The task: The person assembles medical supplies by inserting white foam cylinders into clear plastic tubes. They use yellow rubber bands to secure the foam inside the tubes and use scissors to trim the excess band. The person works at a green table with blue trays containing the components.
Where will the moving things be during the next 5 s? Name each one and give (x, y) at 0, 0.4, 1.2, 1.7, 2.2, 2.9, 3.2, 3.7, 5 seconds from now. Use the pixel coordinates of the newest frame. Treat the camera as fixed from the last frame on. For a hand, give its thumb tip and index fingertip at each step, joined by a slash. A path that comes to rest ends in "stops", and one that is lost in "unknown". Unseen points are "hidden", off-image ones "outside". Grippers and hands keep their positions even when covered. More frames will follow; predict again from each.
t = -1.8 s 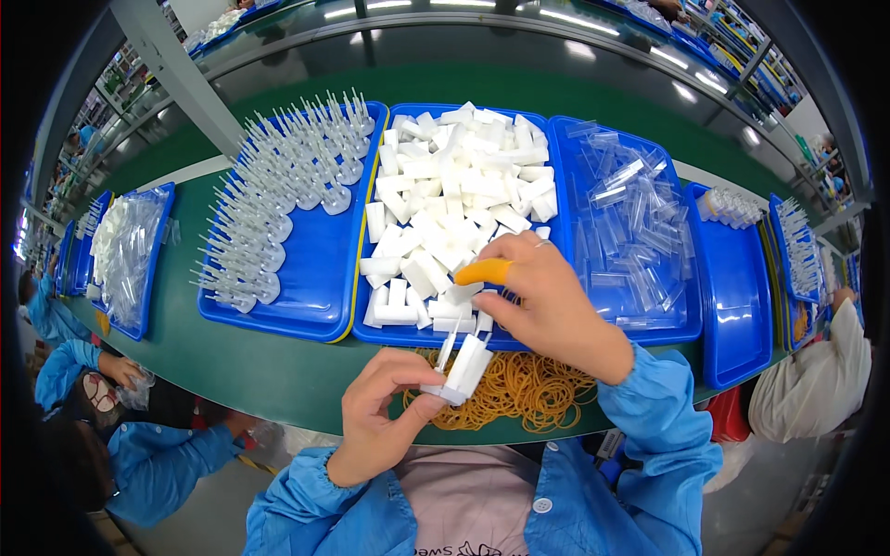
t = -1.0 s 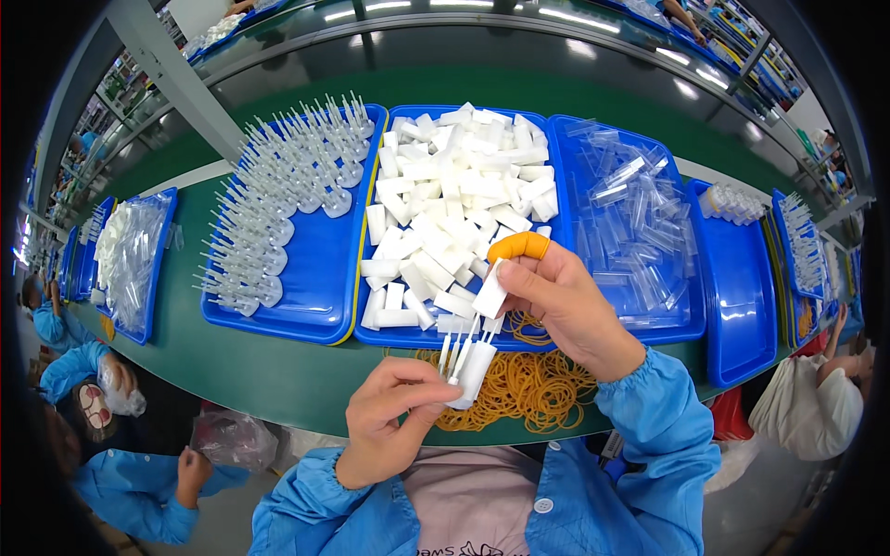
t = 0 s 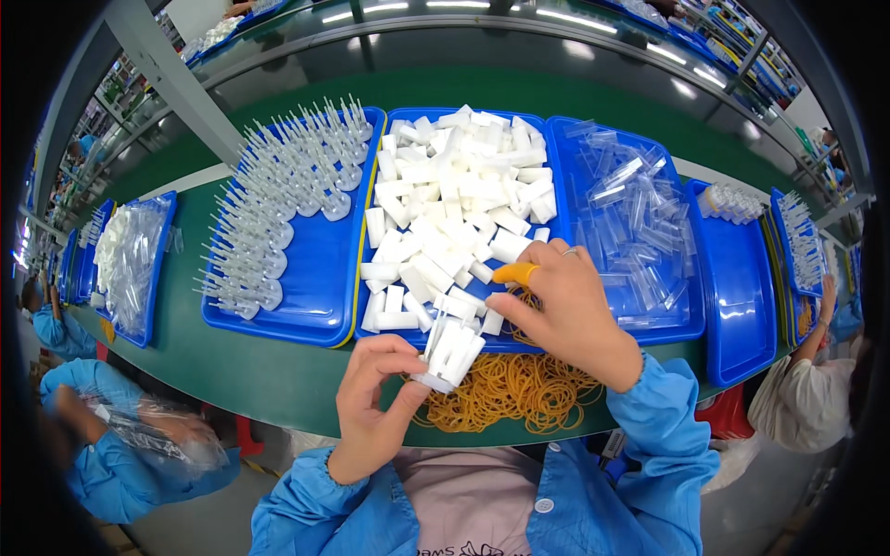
pronged plastic holder assembly: (448, 357) (446, 362) (470, 391) (460, 361) (463, 364) (486, 386) (490, 389) (495, 390) (483, 387)
white foam piece: hidden (503, 310) (474, 387) hidden hidden hidden hidden hidden hidden
white foam piece: hidden hidden (528, 277) (527, 276) (525, 279) (513, 308) (519, 308) (501, 348) hidden
left hand: (428, 385)/(420, 368) (429, 393)/(430, 378) (451, 402)/(438, 375) (437, 390)/(438, 372) (440, 390)/(443, 373) (459, 416)/(469, 399) (463, 421)/(476, 405) (466, 425)/(480, 406) (475, 420)/(458, 362)
right hand: (496, 311)/(506, 289) (506, 297)/(510, 284) (474, 384)/(483, 365) (538, 281)/(545, 272) (543, 278)/(544, 270) (542, 312)/(532, 294) (544, 317)/(539, 301) (530, 343)/(522, 330) (604, 296)/(602, 273)

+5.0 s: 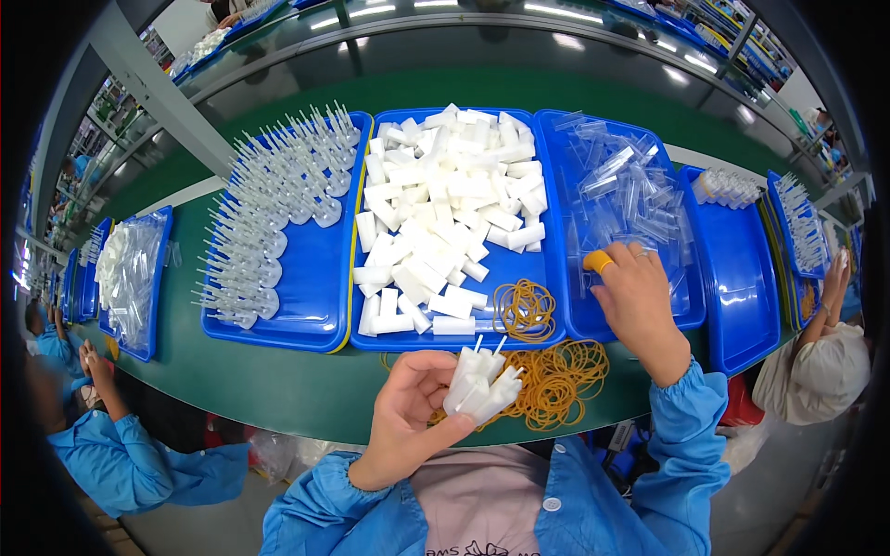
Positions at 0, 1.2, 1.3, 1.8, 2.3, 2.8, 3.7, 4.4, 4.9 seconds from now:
pronged plastic holder assembly: (480, 386) (495, 399) (495, 399) (488, 382) (494, 390) (475, 373) (498, 379) (510, 388) (515, 392)
clear plastic tube: hidden hidden hidden hidden hidden hidden (618, 335) (594, 349) (567, 364)
left hand: (473, 420)/(453, 362) (487, 442)/(485, 401) (486, 442)/(483, 399) (465, 421)/(450, 355) (473, 433)/(455, 380) (454, 409)/(429, 334) (477, 416)/(464, 356) (491, 428)/(480, 368) (498, 437)/(498, 377)
right hand: (601, 289)/(598, 266) (543, 412)/(565, 358) (544, 411)/(565, 357) (560, 383)/(574, 345) (534, 409)/(546, 380) (590, 362)/(595, 325) (641, 337)/(644, 291) (616, 359)/(623, 312) (582, 379)/(604, 326)

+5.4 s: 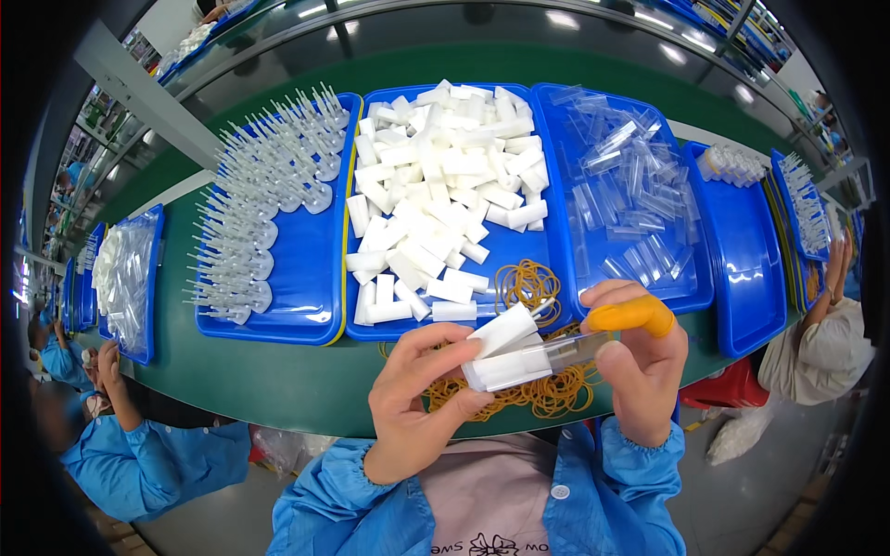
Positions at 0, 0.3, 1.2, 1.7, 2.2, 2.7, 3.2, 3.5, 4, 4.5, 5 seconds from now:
pronged plastic holder assembly: (508, 353) (507, 363) (492, 353) (487, 352) (524, 376) (534, 385) (539, 395) (531, 371) (515, 363) (524, 382) (501, 355)
clear plastic tube: hidden hidden hidden hidden (595, 334) (606, 366) (614, 380) (606, 372) (575, 371) (556, 385) hidden
left hand: (489, 400)/(477, 348) (485, 401)/(474, 335) (470, 399)/(448, 343) (469, 394)/(438, 321) (508, 420)/(497, 351) (511, 432)/(512, 370) (513, 439)/(537, 390) (505, 414)/(495, 360) (501, 414)/(480, 352) (507, 434)/(483, 373) (477, 400)/(456, 347)
right hand: (592, 354)/(596, 320) (587, 360)/(596, 333) (582, 350)/(586, 311) (627, 279)/(637, 237) (604, 351)/(605, 287) (636, 377)/(634, 311) (627, 396)/(640, 336) (622, 385)/(632, 337) (594, 378)/(609, 348) (574, 399)/(579, 367) (630, 272)/(642, 254)

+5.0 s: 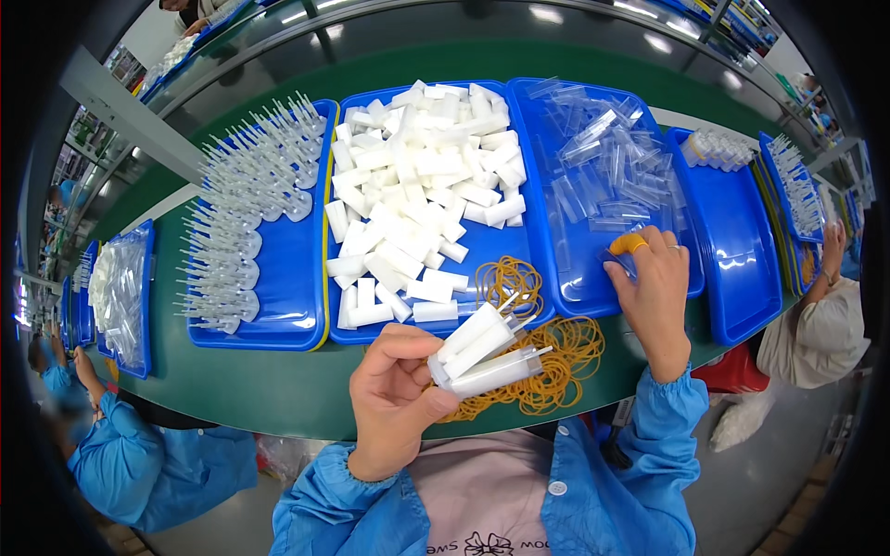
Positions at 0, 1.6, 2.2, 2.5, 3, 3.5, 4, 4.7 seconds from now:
pronged plastic holder assembly: (480, 354) (516, 371) (520, 376) (531, 405) (526, 405) (501, 377) (512, 380) (523, 392)
clear plastic tube: hidden (565, 347) (577, 334) (552, 399) hidden hidden hidden hidden
clear plastic tube: hidden hidden hidden hidden hidden hidden (611, 346) (587, 369)
left hand: (458, 400)/(435, 348) (499, 418)/(505, 372) (489, 419)/(482, 375) (497, 441)/(492, 416) (507, 477)/(504, 355) (495, 422)/(481, 343) (514, 434)/(487, 359) (522, 443)/(511, 386)
right hand: (616, 264)/(627, 244) (570, 323)/(581, 310) (593, 315)/(586, 287) (562, 394)/(565, 369) (556, 413)/(564, 382) (625, 261)/(637, 236) (620, 351)/(647, 294) (577, 396)/(616, 335)

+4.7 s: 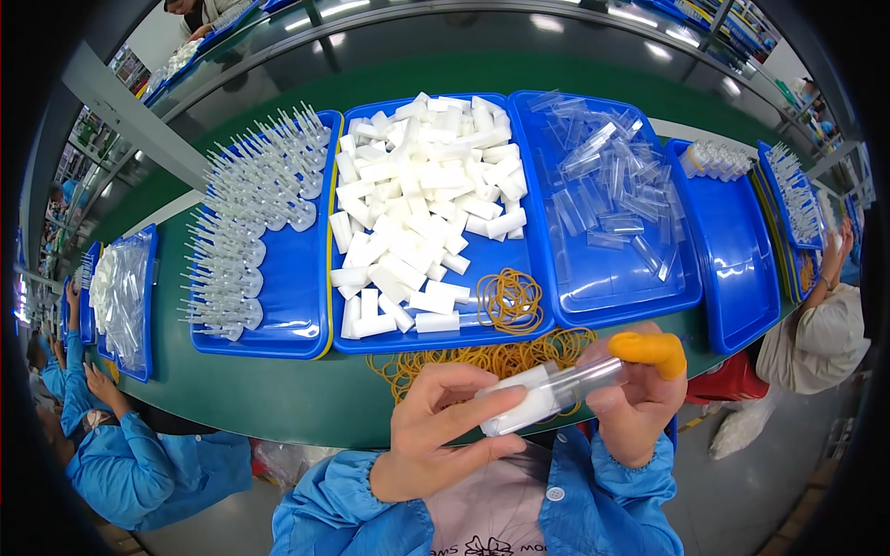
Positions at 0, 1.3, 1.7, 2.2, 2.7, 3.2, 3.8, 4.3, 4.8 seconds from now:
pronged plastic holder assembly: (523, 400) (509, 428) (449, 416) (390, 390) (394, 388) (459, 379) (451, 371) (470, 417) (443, 398)
yellow rubber band: hidden hidden hidden hidden (486, 281) (500, 358) hidden hidden hidden
left hand: (522, 450)/(511, 394) (490, 411)/(533, 388) (443, 415)/(499, 361) (394, 388)/(416, 358) (411, 386)/(421, 338) (511, 422)/(501, 376) (494, 414)/(492, 364) (516, 440)/(514, 373) (482, 427)/(463, 331)
right hand: (576, 404)/(613, 345) (504, 469)/(491, 407) (542, 337)/(545, 281) (487, 276)/(494, 266) (501, 264)/(501, 255) (555, 344)/(529, 295) (533, 432)/(521, 383) (615, 385)/(616, 307) (555, 429)/(583, 350)

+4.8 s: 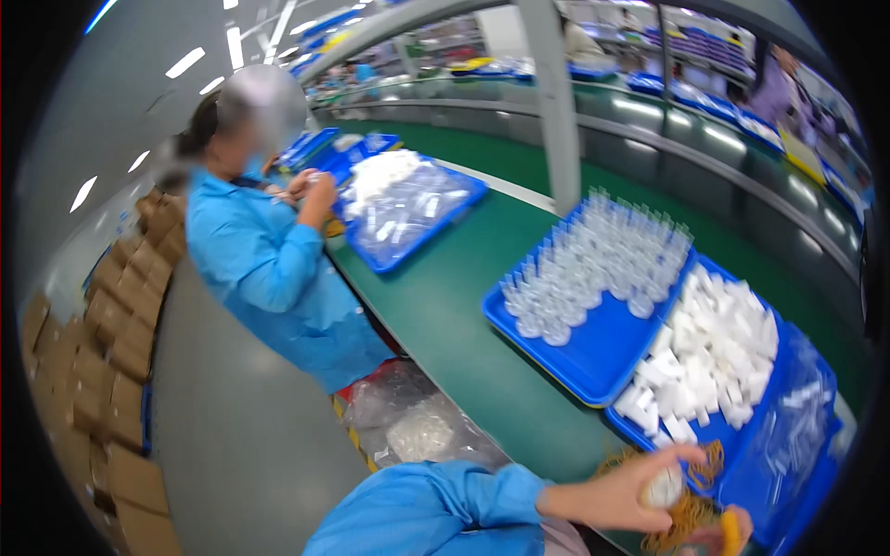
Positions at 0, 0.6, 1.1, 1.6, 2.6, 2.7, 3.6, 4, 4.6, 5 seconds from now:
pronged plastic holder assembly: (662, 486) (663, 460) (672, 488) (668, 517) (669, 530) (667, 531) (668, 526) stops
yellow rubber band: hidden (666, 463) (666, 499) (657, 519) (660, 535) (658, 535) (658, 532) (657, 533) (667, 524) (661, 526)
metal tweezers: hidden outside outside (750, 555) (749, 522) (749, 522) (745, 517) (752, 523) (751, 515) (747, 512)
left hand: (672, 516)/(702, 456) (667, 468)/(684, 427) (676, 499)/(693, 449) (656, 542)/(691, 490) (666, 542)/(685, 518) (664, 543)/(684, 519) (668, 523)/(685, 507) (674, 511)/(683, 515) (681, 515)/(685, 509) (674, 532)/(683, 507)
right hand: (680, 550)/(735, 510) outside outside (760, 541)/(739, 542) (736, 519)/(710, 522) (735, 520)/(709, 522) (742, 514)/(716, 519) (747, 519)/(727, 518) (751, 510)/(726, 511) (750, 507)/(723, 513)

